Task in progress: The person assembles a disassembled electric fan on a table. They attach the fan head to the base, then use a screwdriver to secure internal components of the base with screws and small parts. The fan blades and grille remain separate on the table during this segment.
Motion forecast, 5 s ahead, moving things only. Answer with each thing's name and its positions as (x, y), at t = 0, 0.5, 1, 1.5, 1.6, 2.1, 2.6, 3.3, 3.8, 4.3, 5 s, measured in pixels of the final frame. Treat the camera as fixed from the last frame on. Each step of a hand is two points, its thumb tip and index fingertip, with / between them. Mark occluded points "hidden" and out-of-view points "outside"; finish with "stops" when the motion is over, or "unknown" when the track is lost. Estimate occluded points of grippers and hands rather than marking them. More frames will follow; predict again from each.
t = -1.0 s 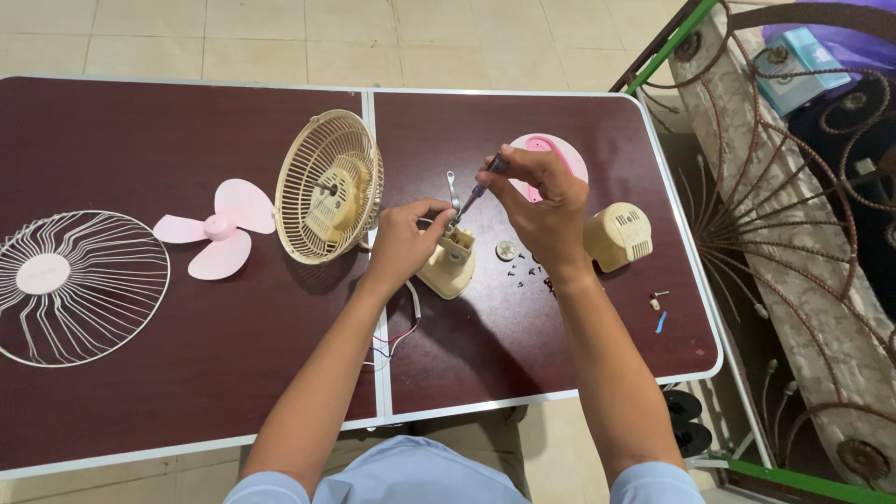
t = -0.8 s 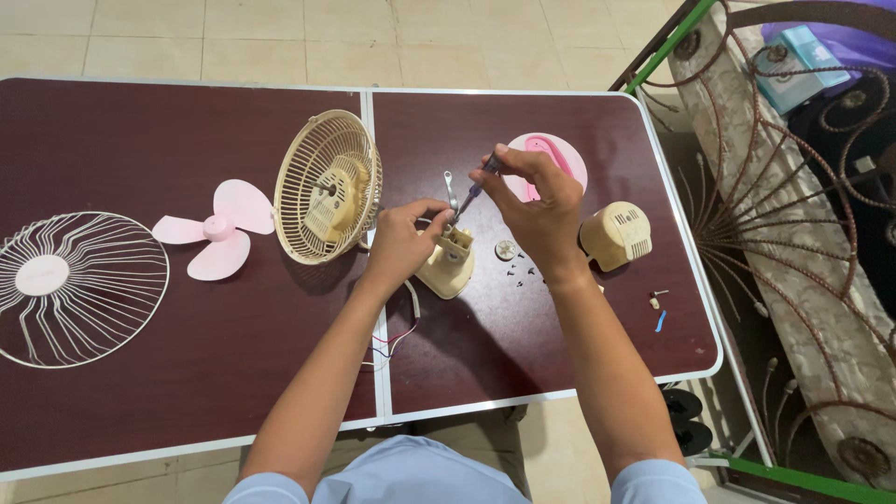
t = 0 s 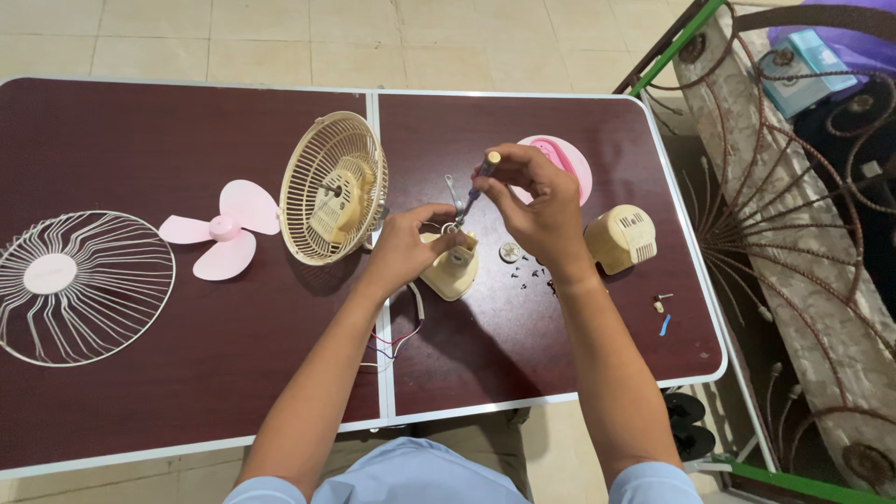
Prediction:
purple-handled screwdriver: (475, 192) (476, 189) (479, 194) (483, 187) (483, 187) (479, 192) (482, 187) (477, 193) (478, 185) (472, 191) (516, 221)
flat metal link arm: (452, 193) (452, 196) (452, 196) (454, 196) (453, 195) (466, 199) (470, 204) hidden hidden hidden (474, 199)
right hand: (482, 183)/(491, 156) (482, 171)/(483, 130) (483, 181)/(490, 153) (495, 168)/(494, 135) (498, 173)/(493, 134) (482, 178)/(487, 154) (499, 172)/(492, 132) (480, 177)/(492, 141) (488, 172)/(485, 134) (473, 174)/(481, 156) (536, 235)/(543, 215)

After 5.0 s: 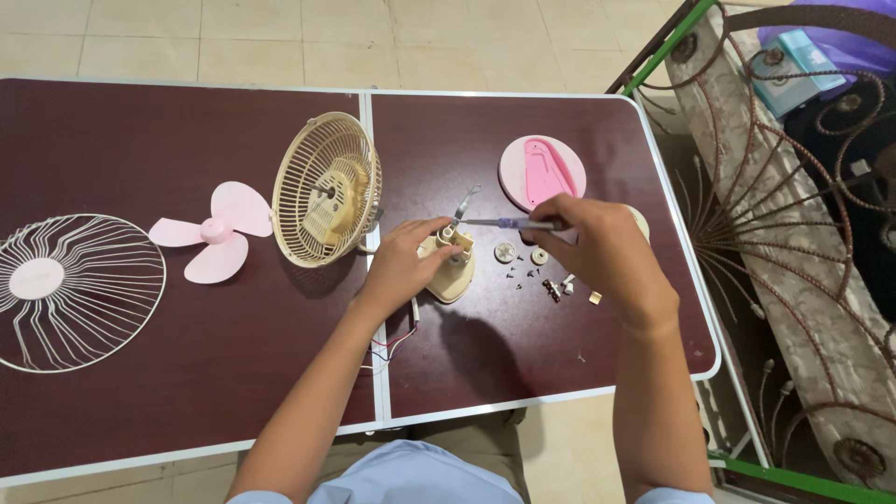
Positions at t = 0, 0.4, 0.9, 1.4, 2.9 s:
purple-handled screwdriver: (510, 224) (525, 234) (575, 251) (581, 277) (596, 282)
left hand: (458, 251)/(448, 221) (472, 259)/(453, 201) (518, 296)/(521, 242) (535, 326)/(548, 272) (538, 334)/(551, 283)
right hand: (529, 237)/(537, 218) (550, 246)/(547, 230) (581, 268)/(590, 255) (586, 293)/(595, 286) (594, 299)/(602, 292)

